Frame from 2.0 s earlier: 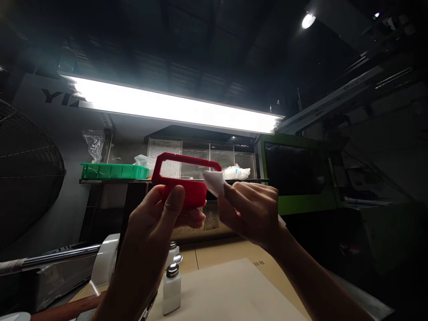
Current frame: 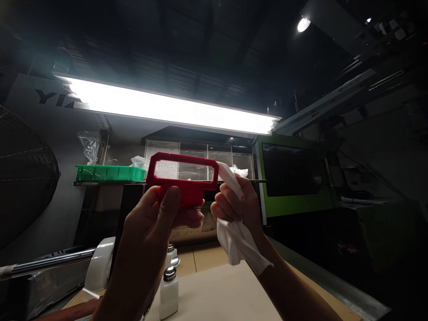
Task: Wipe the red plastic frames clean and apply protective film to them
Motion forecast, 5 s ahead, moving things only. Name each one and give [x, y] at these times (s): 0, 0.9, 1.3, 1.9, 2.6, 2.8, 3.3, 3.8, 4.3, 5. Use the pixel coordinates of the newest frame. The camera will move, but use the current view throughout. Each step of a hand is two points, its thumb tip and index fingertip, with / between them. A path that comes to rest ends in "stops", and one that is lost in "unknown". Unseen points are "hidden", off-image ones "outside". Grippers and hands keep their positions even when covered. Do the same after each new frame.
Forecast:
red plastic frame: [182, 180] [181, 182] [173, 185] [175, 188] [172, 185] [172, 185] [157, 317] outside outside outside
white wiping cloth: [235, 228] [232, 240] [230, 237] [226, 242] [228, 237] [236, 246] [235, 283] outside outside outside
left hand: [180, 187]/[186, 194] [182, 189]/[187, 195] [173, 191]/[179, 199] [174, 196]/[178, 200] [166, 192]/[172, 198] [167, 191]/[174, 199] [150, 307]/[154, 315] outside [67, 313]/outside outside
right hand: [232, 169]/[234, 203] [222, 174]/[211, 185] [232, 175]/[231, 202] [213, 173]/[204, 188] [227, 174]/[223, 208] [228, 182]/[219, 214] [204, 238]/[202, 235] [110, 286]/[117, 297] [91, 300]/[100, 307] outside

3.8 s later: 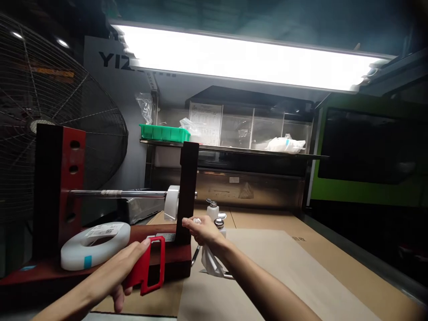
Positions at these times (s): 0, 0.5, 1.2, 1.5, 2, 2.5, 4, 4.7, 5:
red plastic frame: [148, 265] [151, 248] [165, 249] [166, 250] [166, 250] [165, 250] [164, 250] [160, 256] [156, 265]
white wiping cloth: [210, 257] [196, 259] [204, 309] [207, 311] [209, 315] [213, 319] [207, 234] [239, 264] [253, 276]
metal utility knife: [226, 276] [226, 276] [226, 276] [226, 276] [226, 276] [226, 276] [193, 221] [183, 227] [215, 246]
left hand: [152, 242]/[149, 258] [158, 227]/[158, 233] [179, 241]/[167, 247] [178, 245]/[167, 247] [178, 245]/[164, 245] [177, 243]/[163, 245] [170, 229]/[159, 247] [168, 232]/[162, 248] [169, 238]/[155, 259]
right hand: [181, 218]/[186, 227] [170, 223]/[176, 229] [171, 269]/[179, 272] [175, 270]/[181, 274] [175, 271]/[181, 276] [175, 271]/[179, 270] [202, 220]/[198, 224] [197, 225]/[191, 231] [222, 251]/[218, 250]

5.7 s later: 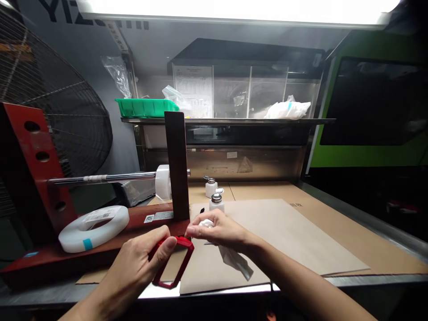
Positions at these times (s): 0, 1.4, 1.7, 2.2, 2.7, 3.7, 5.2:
red plastic frame: hidden [152, 218] [151, 220] [160, 222] [161, 222] [159, 222] [157, 222]
white wiping cloth: [232, 257] [195, 239] [192, 244] [200, 283] [204, 285] [209, 284] [259, 249]
metal utility knife: hidden [234, 241] [234, 241] [234, 241] [234, 241] [234, 241] [223, 242]
right hand: [187, 231]/[192, 240] [164, 201]/[171, 210] [164, 208]/[174, 212] [166, 240]/[175, 244] [169, 243]/[178, 246] [170, 242]/[177, 244] [225, 230]/[225, 231]

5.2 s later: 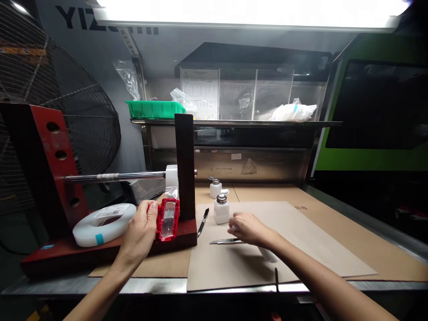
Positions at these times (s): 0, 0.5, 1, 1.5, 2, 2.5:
red plastic frame: [167, 219] [165, 220] [164, 222] [162, 224] [160, 230] [171, 268]
white wiping cloth: [264, 250] [275, 255] [275, 256] [275, 258] [276, 259] [257, 307]
metal utility knife: [230, 241] [231, 229] [192, 195] [184, 199] [231, 237] [241, 241]
left hand: [159, 202]/[160, 208] [174, 203]/[159, 210] [172, 204]/[158, 212] [170, 206]/[155, 215] [164, 207]/[155, 219] [160, 225]/[173, 242]
right hand: [231, 229]/[230, 231] [242, 233]/[237, 229] [205, 195]/[199, 196] [202, 197]/[196, 202] [242, 240]/[236, 236] [209, 271]/[202, 261]

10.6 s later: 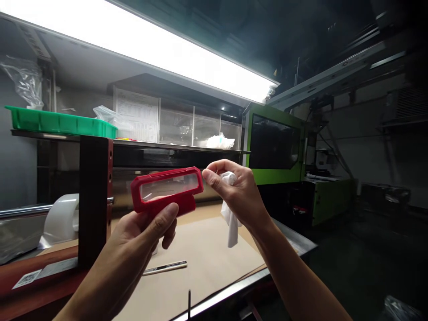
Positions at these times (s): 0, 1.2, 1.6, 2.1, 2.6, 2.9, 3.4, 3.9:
red plastic frame: [167, 193] [135, 173] [78, 146] [63, 125] [61, 78] [42, 23] [54, 32] [77, 60]
white wiping cloth: [230, 214] [176, 206] [174, 181] [170, 174] [174, 168] [169, 153] [166, 157] [175, 161]
left hand: [178, 208]/[173, 228] [150, 181]/[159, 199] [108, 155]/[113, 162] [86, 142]/[109, 151] [92, 97]/[111, 123] [69, 49]/[104, 78] [77, 52]/[106, 77] [95, 69]/[115, 90]
right hand: [199, 175]/[204, 178] [154, 190]/[150, 195] [135, 163]/[129, 159] [127, 86]/[133, 116] [121, 75]/[159, 118] [117, 58]/[158, 98] [123, 76]/[157, 102] [119, 91]/[161, 117]

